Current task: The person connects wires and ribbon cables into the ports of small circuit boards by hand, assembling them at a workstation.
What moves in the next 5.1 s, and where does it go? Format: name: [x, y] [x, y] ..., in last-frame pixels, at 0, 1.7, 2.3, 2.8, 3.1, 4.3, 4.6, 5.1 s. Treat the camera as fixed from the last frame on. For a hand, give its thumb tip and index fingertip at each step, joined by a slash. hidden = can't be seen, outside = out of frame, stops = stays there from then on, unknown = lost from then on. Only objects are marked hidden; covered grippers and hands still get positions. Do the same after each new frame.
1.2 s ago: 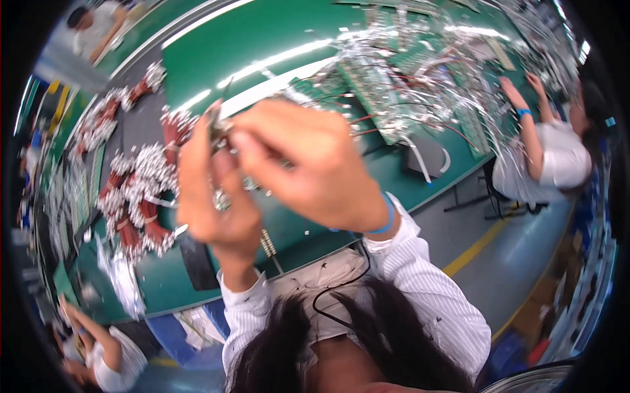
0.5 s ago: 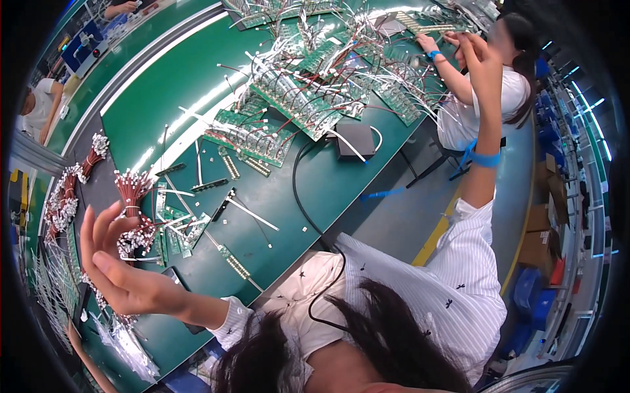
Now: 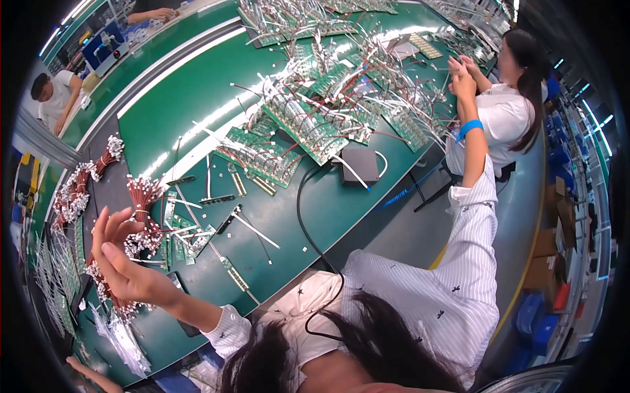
small wired circuit board assembly: [454, 67] [464, 87] hidden hidden hidden hidden hidden hidden
green circuit board with white ribbon and red wire: [228, 219] [228, 219] [228, 219] [228, 219] [240, 212] [144, 218] [169, 202] [166, 192]
left hand: [105, 248]/[101, 209] [104, 235]/[108, 210] [85, 246]/[88, 214] [79, 287]/[74, 246] [84, 291]/[81, 250] [134, 218]/[154, 183] [172, 187]/[190, 179] [163, 180]/[183, 163]
right hand: [455, 69]/[450, 72] [482, 72]/[480, 70] [424, 32]/[426, 15] [241, 207]/[235, 203] [247, 198]/[247, 197] [183, 226]/[162, 221] [178, 208]/[173, 203] [176, 173]/[171, 171]

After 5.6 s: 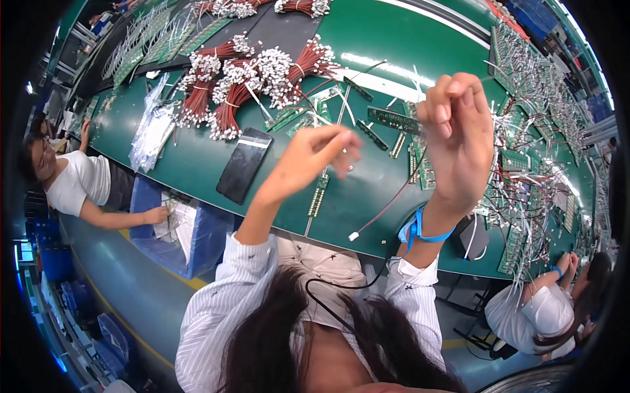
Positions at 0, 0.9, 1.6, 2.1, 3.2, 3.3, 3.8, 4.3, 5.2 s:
green circuit board with white ribbon and red wire: [396, 121] [435, 129] [430, 111] [428, 101] [413, 116] [406, 124] [359, 147] hidden hidden
narrow green circuit board with buttons and sockets: [318, 196] [359, 56] [413, 79] [337, 31] [353, 41] [357, 40] [351, 50] [379, 56] [402, 67]
left hand: [353, 137]/[363, 144] [343, 56]/[369, 61] [413, 101]/[433, 72] [348, 52]/[361, 20] [367, 54]/[389, 39] [366, 54]/[390, 45] [332, 34]/[367, 21] [342, 51]/[342, 21] [369, 61]/[374, 33]
right hand: [480, 94]/[455, 87] [476, 117]/[447, 119] [416, 94]/[427, 81] [432, 96]/[441, 88] [455, 99]/[433, 110] [447, 101]/[422, 117] [388, 109]/[368, 134] [367, 107]/[362, 133] [390, 103]/[384, 119]

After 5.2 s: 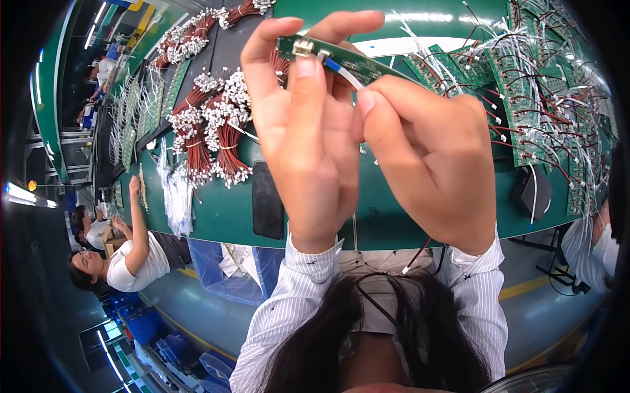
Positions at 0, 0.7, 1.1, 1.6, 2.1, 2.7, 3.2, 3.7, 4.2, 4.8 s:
green circuit board with white ribbon and red wire: hidden hidden hidden hidden [392, 218] [385, 161] [375, 113] [311, 83] [284, 95] [289, 100]
narrow green circuit board with buttons and sockets: [343, 61] [340, 58] [340, 54] [352, 63] [354, 55] [350, 54] [357, 52] [291, 42] [266, 48] [272, 52]
left hand: [305, 63]/[289, 16] [308, 62]/[293, 14] [327, 69]/[312, 10] [330, 61]/[308, 4] [318, 62]/[292, 6] [333, 55]/[300, 9] [345, 56]/[295, 6] [263, 35]/[239, 13] [232, 48]/[217, 29] [235, 48]/[223, 27]
right hand: [372, 102]/[376, 123] [374, 100]/[374, 116] [375, 101]/[375, 112] [374, 89]/[383, 88] [383, 85]/[386, 65] [390, 86]/[389, 61] [398, 74]/[394, 56] [396, 115]/[367, 108] [366, 150]/[342, 145] [352, 120]/[341, 100]

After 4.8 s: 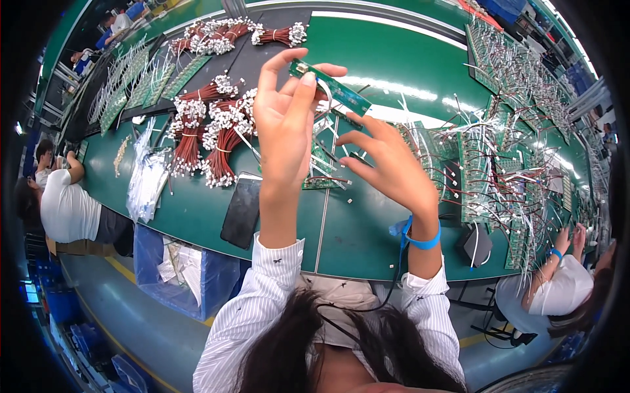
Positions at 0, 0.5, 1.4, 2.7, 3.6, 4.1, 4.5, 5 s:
green circuit board with white ribbon and red wire: [326, 126] [349, 152] [351, 114] [397, 176] [392, 186] hidden hidden hidden
narrow green circuit board with buttons and sockets: [330, 87] [331, 86] [339, 91] [358, 86] [370, 100] stops
left hand: [310, 72]/[303, 51] [312, 71]/[305, 48] [319, 73]/[313, 52] [358, 97]/[354, 71] [371, 119]/[370, 95] [365, 123]/[364, 101] [356, 117]/[359, 100] [364, 122]/[362, 99]
right hand: [349, 158]/[346, 141] [364, 101]/[353, 84] [376, 96]/[352, 90] [398, 135]/[406, 126] [392, 126]/[396, 119] [386, 136]/[388, 121] [384, 136]/[385, 121] [380, 129]/[384, 122]

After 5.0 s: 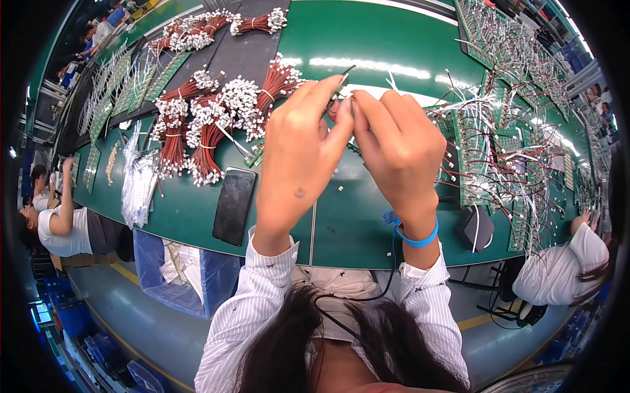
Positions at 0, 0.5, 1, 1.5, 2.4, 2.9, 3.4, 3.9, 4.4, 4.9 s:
green circuit board with white ribbon and red wire: hidden [357, 166] [368, 211] [378, 208] [450, 228] hidden hidden hidden hidden hidden
narrow green circuit board with buttons and sockets: [344, 79] [364, 93] [387, 136] [394, 133] [443, 155] hidden hidden hidden hidden hidden
left hand: [342, 106]/[338, 81] [361, 117]/[362, 86] [375, 153]/[390, 125] [380, 151]/[392, 121] [409, 154]/[423, 115] [388, 124]/[404, 108] [275, 73]/[302, 68] [289, 67]/[315, 64] [246, 64]/[281, 57] [185, 87]/[233, 68]
right hand: [361, 112]/[364, 104] [385, 116]/[381, 100] [397, 152]/[384, 105] [398, 145]/[392, 103] [481, 217]/[465, 220] [577, 242]/[572, 240] [556, 217]/[560, 208] [560, 210]/[560, 198] [583, 201]/[584, 203] [372, 156]/[384, 155]

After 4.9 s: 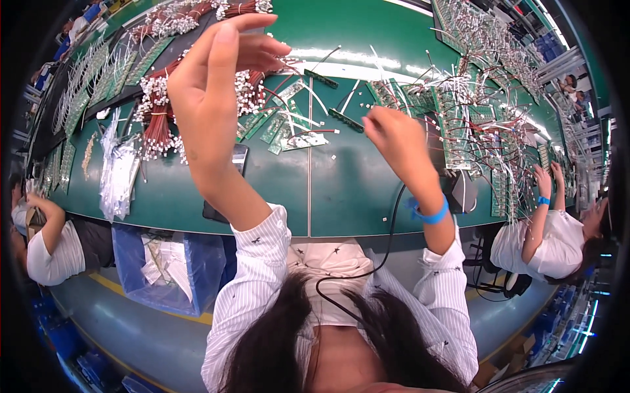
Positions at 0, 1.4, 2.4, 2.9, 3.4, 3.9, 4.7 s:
green circuit board with white ribbon and red wire: [345, 120] [313, 54] [317, 60] [332, 54] [260, 40] [326, 96] [344, 97]
narrow green circuit board with buttons and sockets: hidden [375, 117] [331, 33] [384, 42] [312, 15] [349, 33] [363, 39]
left hand: [225, 24]/[267, 20] [303, 18]/outside [351, 36]/[363, 44] [373, 60]/[376, 47] [310, 30]/[303, 30] [342, 30]/[357, 54] [348, 31]/[368, 53]
right hand: [365, 125]/[376, 124] [367, 131]/[379, 132] [356, 62]/[353, 73] [387, 53]/[398, 45] [411, 67]/[420, 70] [387, 88]/[384, 78] [390, 75]/[390, 58]

